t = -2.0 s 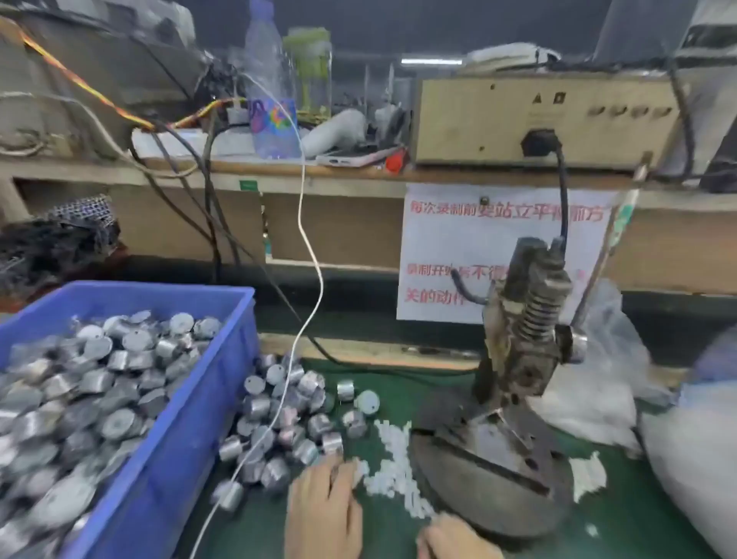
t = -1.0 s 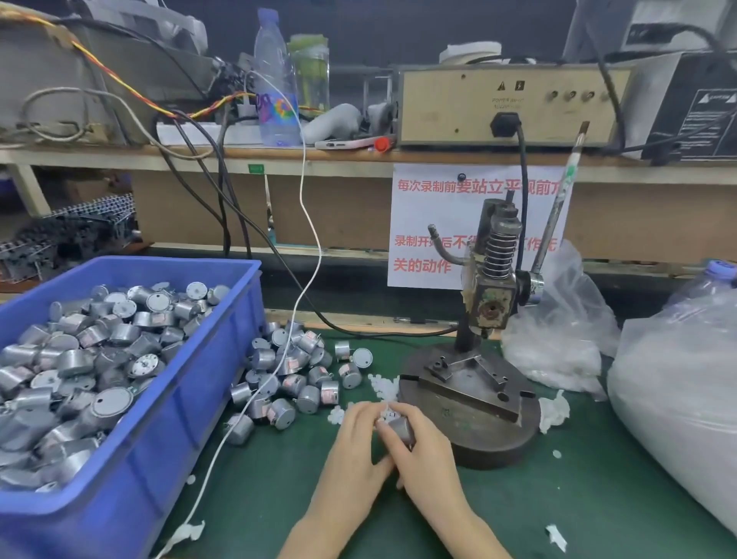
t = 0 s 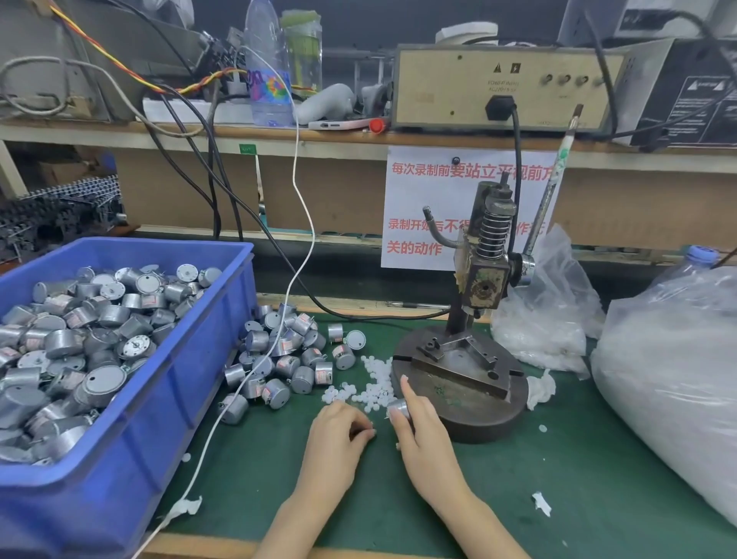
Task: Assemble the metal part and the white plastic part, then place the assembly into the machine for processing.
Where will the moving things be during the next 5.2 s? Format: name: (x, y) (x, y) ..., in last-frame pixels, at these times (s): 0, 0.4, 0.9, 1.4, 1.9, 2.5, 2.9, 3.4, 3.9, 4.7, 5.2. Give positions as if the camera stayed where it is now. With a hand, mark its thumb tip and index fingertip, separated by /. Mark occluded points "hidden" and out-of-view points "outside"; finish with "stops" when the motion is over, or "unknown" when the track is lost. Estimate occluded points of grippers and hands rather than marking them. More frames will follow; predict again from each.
metal press lever: (554, 184) (554, 184) (554, 184) (554, 184) (554, 184) (554, 184) (554, 184) (553, 181) (611, 233) (555, 179) (555, 179)
small silver cylindrical motor: (398, 413) (382, 420) (378, 425) (389, 417) (401, 410) (462, 350) (461, 348) (463, 348) (463, 350) (490, 406) (512, 451)
left hand: (374, 423)/(372, 427) (363, 412)/(370, 416) (355, 408)/(365, 409) (351, 410)/(361, 415) (358, 409)/(370, 413) (462, 347)/(453, 334) (468, 344)/(457, 324) (464, 343)/(457, 324) (463, 345)/(457, 325) (498, 454)/(493, 454) (338, 365)/(328, 340)
right hand: (391, 405)/(398, 366) (378, 409)/(378, 376) (369, 413)/(369, 376) (356, 423)/(353, 386) (381, 408)/(392, 385) (463, 352)/(471, 331) (522, 312)/(526, 279) (543, 180)/(538, 185) (556, 234)/(565, 248) (464, 333)/(448, 329) (383, 409)/(368, 413)

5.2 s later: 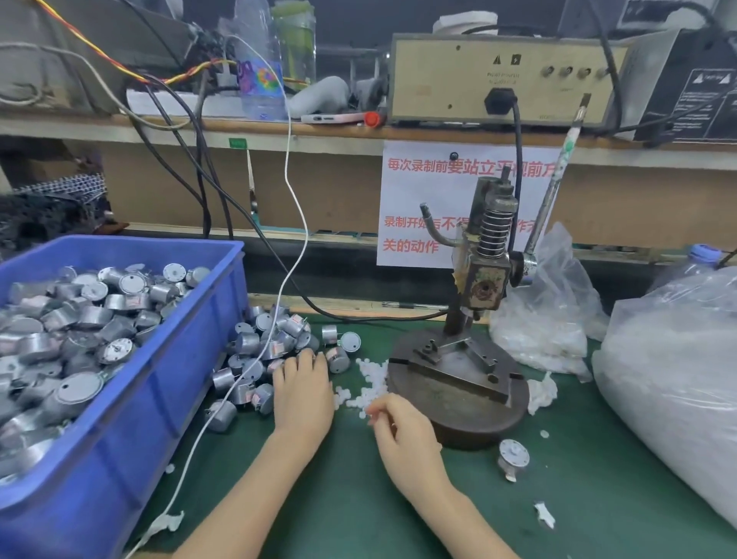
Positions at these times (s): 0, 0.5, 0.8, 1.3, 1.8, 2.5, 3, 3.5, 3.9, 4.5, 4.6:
small silver cylindrical motor: hidden hidden (367, 393) (392, 401) (389, 406) (380, 413) (367, 420) (360, 425) (370, 427) (385, 430) (388, 428)
left hand: (332, 368)/(322, 341) (331, 418)/(322, 383) (371, 408)/(373, 375) (370, 416)/(366, 401) (376, 428)/(369, 425) (367, 410)/(370, 411) (359, 432)/(360, 405) (314, 421)/(338, 391) (318, 421)/(341, 396) (313, 422)/(335, 402) (311, 422)/(334, 403)
right hand: (379, 414)/(363, 418) (378, 415)/(366, 404) (361, 414)/(365, 381) (380, 404)/(387, 379) (382, 405)/(383, 380) (378, 403)/(376, 370) (364, 405)/(361, 377) (357, 412)/(354, 378) (345, 427)/(344, 388) (372, 432)/(376, 404) (373, 429)/(379, 405)

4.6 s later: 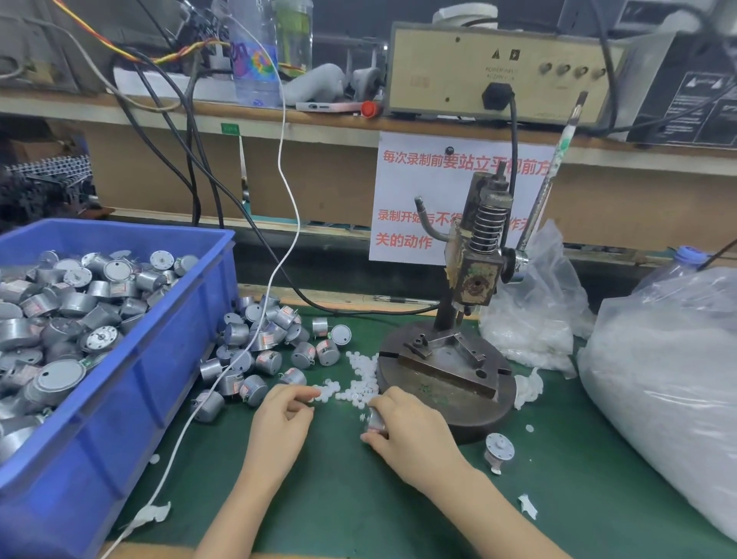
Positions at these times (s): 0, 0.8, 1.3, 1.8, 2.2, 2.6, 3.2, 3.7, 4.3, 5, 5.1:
metal press lever: (553, 172) (553, 172) (552, 172) (610, 235) (552, 172) stops
small silver cylindrical motor: (377, 420) (452, 346) (451, 348) (451, 348) (451, 348) (451, 349) (473, 454) stops
small silver cylindrical motor: (293, 379) (293, 379) (293, 379) (293, 379) (293, 379) (291, 373) (284, 372) (311, 386) (353, 406) (404, 399) (412, 399)
left hand: (300, 413)/(324, 394) (307, 412)/(327, 398) (305, 411)/(326, 400) (292, 405)/(310, 383) (293, 404)/(297, 370) (297, 428)/(301, 389) (298, 415)/(286, 376) (288, 420)/(297, 392) (367, 398)/(358, 378) (354, 397)/(358, 387) (354, 399)/(356, 388)
right hand: (362, 420)/(369, 397) (443, 344)/(454, 328) (526, 248)/(523, 218) (550, 240)/(567, 247) (510, 308)/(511, 296) (436, 340)/(450, 332) (452, 481)/(465, 448) (386, 432)/(387, 412) (352, 457)/(355, 404) (376, 409)/(394, 394) (381, 406)/(398, 394)

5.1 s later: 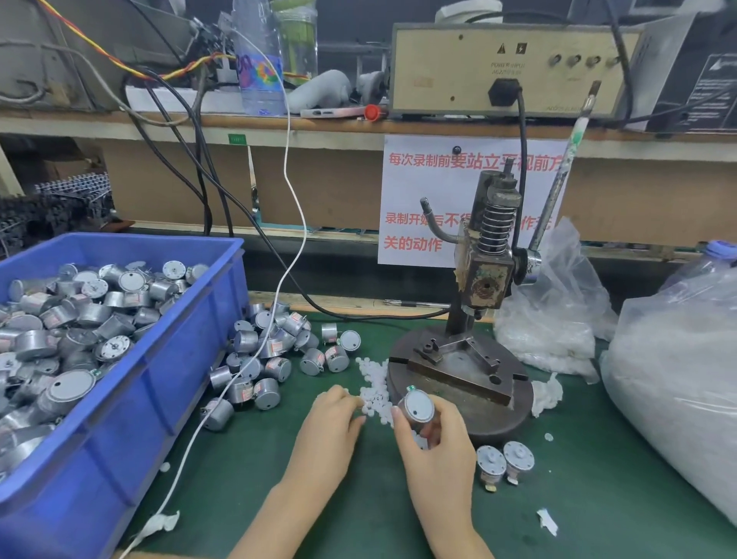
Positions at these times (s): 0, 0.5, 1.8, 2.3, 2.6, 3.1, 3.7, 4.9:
metal press lever: (564, 165) (564, 165) (564, 165) (564, 165) (564, 165) (564, 165) (564, 165) (628, 229)
small silver cylindrical motor: (417, 409) (411, 414) (343, 424) (340, 420) (345, 421) (369, 451) (467, 362) (461, 354)
left hand: (364, 407)/(365, 395) (370, 405)/(366, 407) (327, 399)/(342, 408) (330, 400)/(341, 406) (326, 405)/(339, 406) (325, 404)/(338, 407) (320, 407)/(334, 409) (311, 407)/(324, 401)
right hand: (389, 415)/(407, 402) (392, 413)/(405, 403) (356, 412)/(361, 374) (342, 467)/(353, 419) (332, 483)/(349, 431) (372, 434)/(375, 410) (462, 360)/(478, 345) (587, 229)/(601, 227)

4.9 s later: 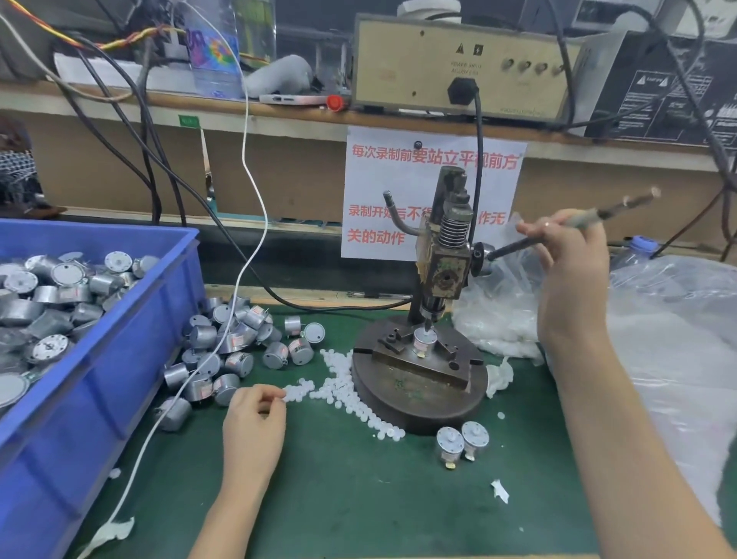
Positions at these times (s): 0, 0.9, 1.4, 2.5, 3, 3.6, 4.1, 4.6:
metal press lever: (570, 224) (519, 163) stops
small silver cylindrical motor: (424, 341) (426, 340) (409, 400) (431, 442) stops
small silver cylindrical motor: (226, 388) (226, 388) (226, 388) (226, 388) hidden hidden (322, 414) (316, 415)
left hand: (276, 401)/(289, 394) (286, 401)/(288, 396) (285, 402)/(276, 403) unknown
right hand: (536, 223)/(547, 221) (418, 340)/(439, 326) (393, 410)/(406, 394) unknown

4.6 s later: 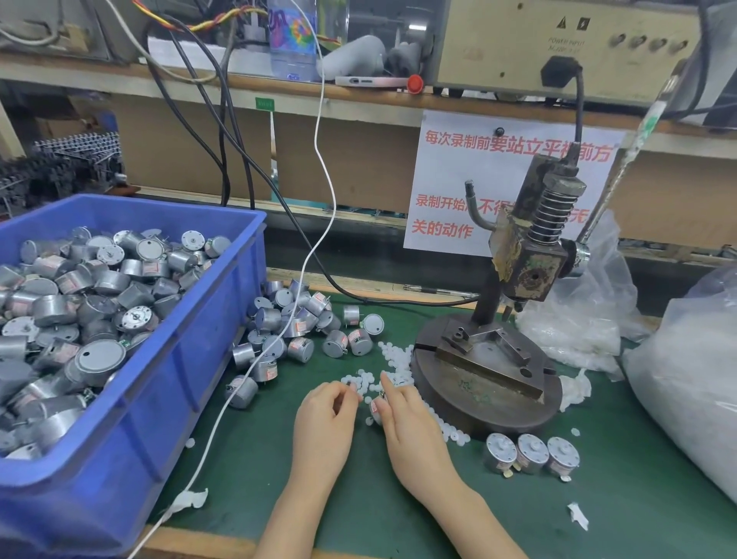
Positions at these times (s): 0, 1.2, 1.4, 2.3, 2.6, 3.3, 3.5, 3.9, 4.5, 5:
metal press lever: (633, 150) (633, 150) (633, 150) (633, 150) (633, 150) (634, 152) (683, 177) (711, 190) (619, 160) (619, 160)
small silver cylindrical motor: (379, 409) (365, 393) (388, 386) (495, 350) (495, 340) (494, 344) (494, 344) (494, 344) (494, 342) (471, 423)
left hand: (350, 385)/(358, 406) (341, 390)/(354, 403) (341, 389)/(350, 406) (356, 403)/(358, 402) (357, 407)/(361, 392) (350, 395)/(359, 373) (352, 395)/(361, 375) (368, 398)/(369, 388) (368, 408)/(364, 409) (366, 400)/(366, 404)
right hand: (377, 392)/(377, 358) (354, 404)/(357, 362) (356, 406)/(363, 368) (473, 351)/(490, 338) (474, 337)/(502, 332) (605, 198)/(606, 171) (657, 178)/(671, 159) (653, 211)/(675, 178) (498, 338)/(509, 328) (446, 436)/(462, 419)

